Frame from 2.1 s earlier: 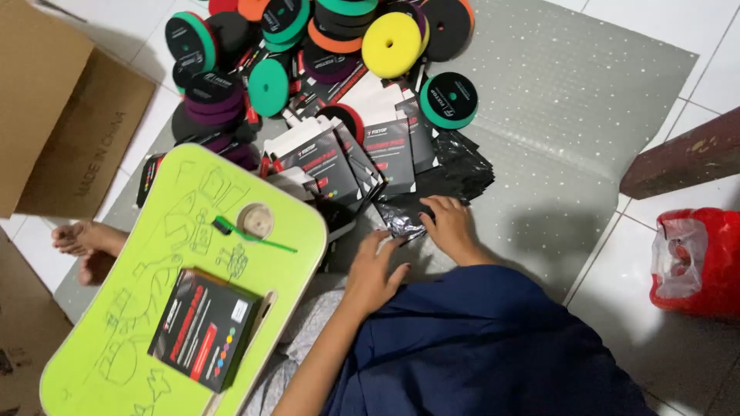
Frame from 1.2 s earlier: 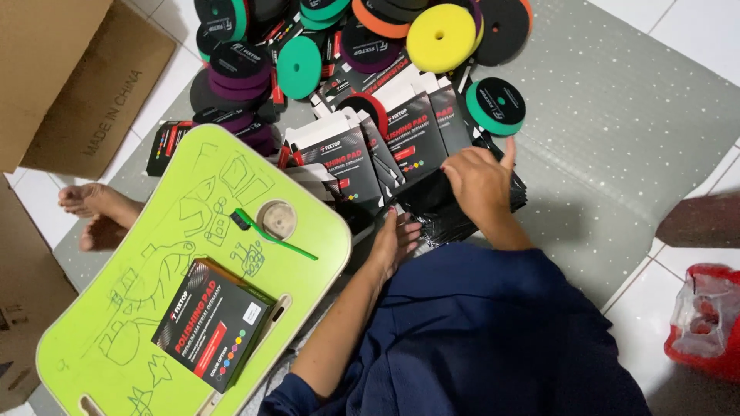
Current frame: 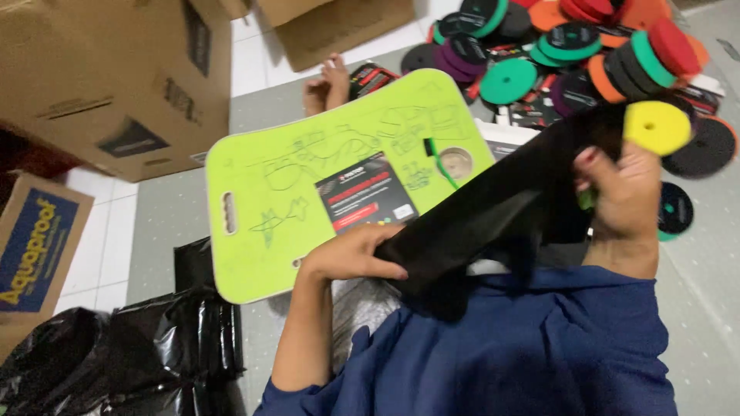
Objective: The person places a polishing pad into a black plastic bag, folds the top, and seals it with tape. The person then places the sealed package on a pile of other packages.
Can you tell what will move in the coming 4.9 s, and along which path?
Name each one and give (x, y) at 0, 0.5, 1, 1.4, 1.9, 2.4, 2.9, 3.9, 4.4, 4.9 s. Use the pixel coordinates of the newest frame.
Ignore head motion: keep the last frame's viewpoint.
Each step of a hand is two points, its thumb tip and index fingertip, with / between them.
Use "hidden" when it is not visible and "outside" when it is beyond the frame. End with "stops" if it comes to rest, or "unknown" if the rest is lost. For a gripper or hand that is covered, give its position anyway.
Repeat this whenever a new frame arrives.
black plastic bag: (503, 214) (338, 189) (376, 203) (345, 180) (345, 225) (349, 190) (336, 199) (333, 198) (337, 203) (345, 212)
left hand: (407, 275)/(412, 256) (273, 245)/(308, 203) (365, 231)/(366, 235) (263, 221)/(271, 202) (361, 253)/(362, 235) (329, 221)/(333, 217) (319, 222)/(331, 227) (336, 227)/(338, 248) (346, 234)/(355, 263) (326, 244)/(365, 215)
right hand: (577, 154)/(595, 151) (421, 188)/(422, 189) (426, 202)/(426, 203) (409, 213)/(414, 202) (423, 203)/(427, 203) (409, 211)/(415, 211) (412, 211)/(416, 214) (374, 251)/(370, 245) (387, 247)/(398, 251) (384, 251)/(383, 252)

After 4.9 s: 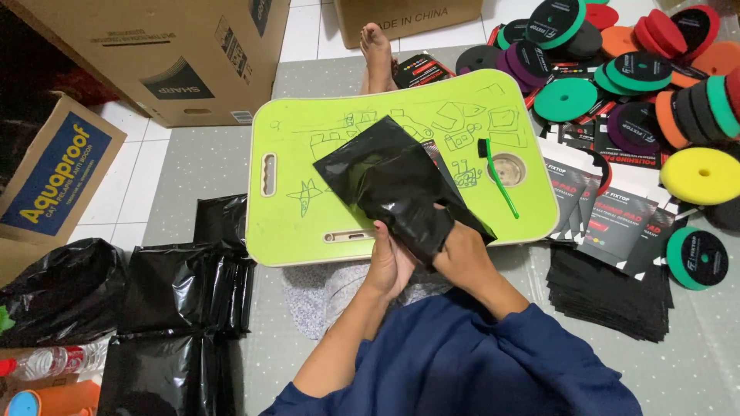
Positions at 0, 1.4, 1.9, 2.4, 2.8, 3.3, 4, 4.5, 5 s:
black plastic bag: (395, 188) (349, 170) (339, 154) (330, 130) (339, 155) (350, 147) (366, 138) (377, 138) (359, 125)
polishing pad box: (428, 159) (422, 187) (437, 193) (439, 186) (441, 189) (434, 207) (439, 202) (431, 207) (416, 196)
left hand: (374, 216)/(413, 196) (326, 173)/(345, 162) (329, 159)/(354, 149) (366, 158)/(381, 158) (351, 170)/(366, 181) (351, 168)/(366, 179) (366, 173)/(373, 171) (363, 170)/(382, 167) (373, 177)/(369, 163)
right hand: (426, 234)/(425, 235) (439, 151)/(452, 136) (482, 225)/(482, 171) (464, 211)/(455, 208) (454, 221)/(452, 217) (440, 234)/(436, 229) (436, 243)/(444, 232) (414, 252)/(427, 233) (499, 167)/(488, 151)

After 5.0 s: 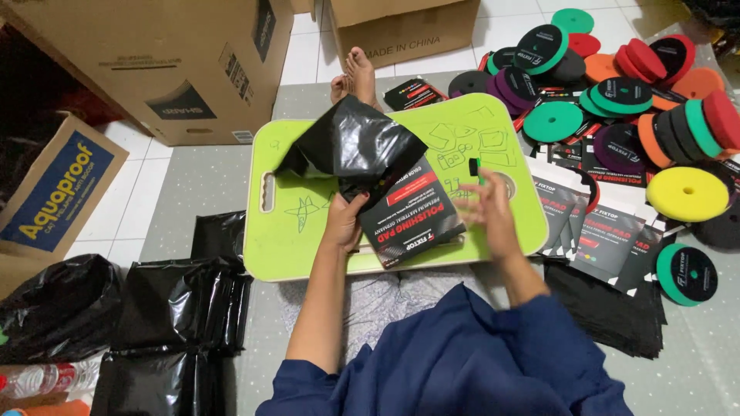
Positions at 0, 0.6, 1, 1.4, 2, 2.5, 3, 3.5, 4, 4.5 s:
black plastic bag: (356, 144) (356, 148) (369, 141) (373, 142) stops
polishing pad box: (410, 211) (408, 216) (406, 218) (405, 216) (398, 222) (396, 223) (399, 218) (400, 213) (397, 208) (405, 206)
left hand: (370, 193)/(366, 180) (375, 197)/(368, 181) (374, 199)/(365, 183) (371, 198)/(362, 186) (360, 198)/(358, 188) (361, 198)/(359, 186) (361, 200)/(349, 180) (357, 195)/(347, 179) (354, 191)/(345, 180) (365, 193)/(353, 180)
right hand: (489, 183)/(479, 169) (427, 166)/(424, 149) (435, 168)/(435, 165) (437, 162)/(437, 164) (437, 174)/(440, 160) (438, 175)/(443, 165) (445, 171)/(441, 168) (444, 171)/(440, 171) (438, 177)/(433, 176) (433, 187)/(434, 156)

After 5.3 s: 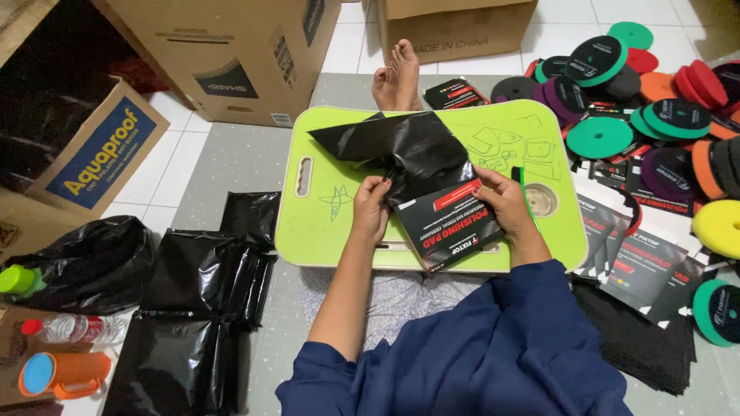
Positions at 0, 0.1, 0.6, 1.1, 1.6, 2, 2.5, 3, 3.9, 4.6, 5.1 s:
black plastic bag: (405, 151) (413, 146) (426, 138) (425, 141) (424, 139) (419, 150) (406, 155) (416, 147) (418, 140) (421, 138) (434, 144)
polishing pad box: (445, 220) (445, 214) (452, 204) (447, 209) (451, 203) (449, 209) (450, 222) (448, 214) (447, 206) (441, 202) (450, 204)
left hand: (388, 181)/(384, 181) (388, 179)/(383, 181) (388, 182)/(377, 175) (391, 185)/(392, 180) (403, 192)/(403, 196) (372, 158)/(359, 157) (352, 129)/(339, 122) (395, 179)/(391, 176) (408, 189)/(401, 181) (402, 199)/(385, 178) (414, 200)/(404, 177)
right hand: (472, 194)/(471, 167) (475, 192)/(474, 167) (484, 184)/(484, 162) (477, 186)/(479, 163) (480, 183)/(483, 156) (478, 188)/(478, 160) (474, 198)/(470, 172) (477, 188)/(477, 163) (479, 182)/(480, 160) (476, 178)/(486, 169) (485, 178)/(496, 154)

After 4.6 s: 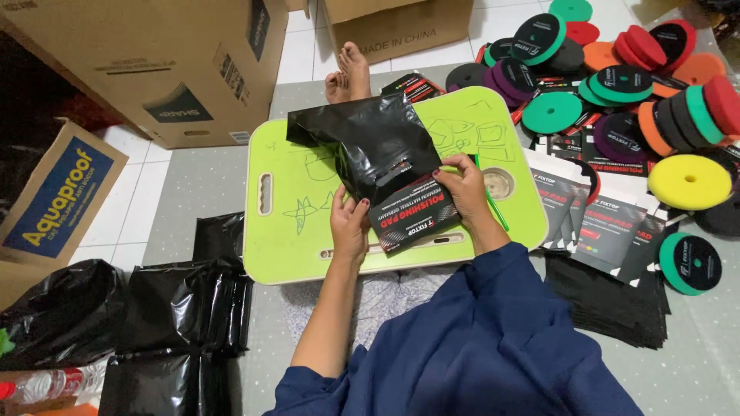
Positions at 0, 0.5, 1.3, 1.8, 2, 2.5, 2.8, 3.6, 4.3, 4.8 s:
black plastic bag: (375, 141) (387, 146) (389, 143) (392, 144) (393, 144) (387, 142) (388, 146) (368, 147) (372, 160) (376, 159)
polishing pad box: (405, 201) (412, 202) (408, 201) (408, 200) (409, 200) (403, 196) (408, 200) (397, 203) (397, 197) (395, 189)
left hand: (366, 204)/(347, 185) (375, 204)/(363, 183) (371, 205)/(349, 182) (391, 211)/(339, 174) (388, 211)/(337, 175) (383, 210)/(339, 177) (359, 199)/(345, 180) (363, 204)/(349, 189) (364, 203)/(359, 192) (371, 203)/(357, 190)
right hand: (434, 172)/(443, 163) (441, 171)/(448, 147) (450, 167)/(447, 157) (457, 167)/(455, 167) (460, 168)/(455, 166) (460, 168)/(460, 144) (434, 179)/(440, 148) (423, 184)/(432, 157) (423, 198)/(427, 156) (428, 184)/(437, 155)

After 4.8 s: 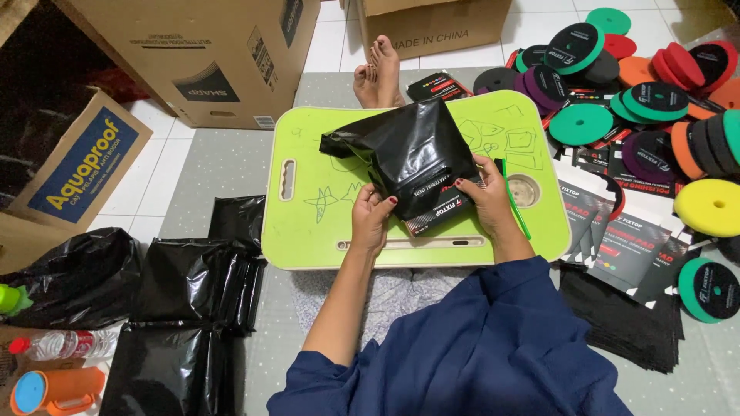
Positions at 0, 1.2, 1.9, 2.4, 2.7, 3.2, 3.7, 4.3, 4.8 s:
black plastic bag: (405, 153) (399, 156) (403, 159) (407, 159) (400, 151) (411, 162) (417, 162) (443, 190) (451, 221)
polishing pad box: (421, 185) (409, 170) (409, 166) hidden hidden hidden hidden hidden hidden
left hand: (396, 197)/(383, 182) (389, 198)/(372, 176) (386, 197)/(379, 181) (403, 204)/(379, 177) (399, 206)/(375, 175) (402, 211)/(385, 182) (436, 244)/(393, 170) (383, 200)/(391, 196) (389, 211)/(386, 195)
right hand: (455, 182)/(467, 154) (442, 196)/(464, 155) (443, 190)/(456, 159) (449, 183)/(467, 163) (453, 178)/(483, 146) (443, 188)/(472, 152) (473, 175)/(485, 173) (479, 231)/(486, 158) (522, 188)/(523, 198)

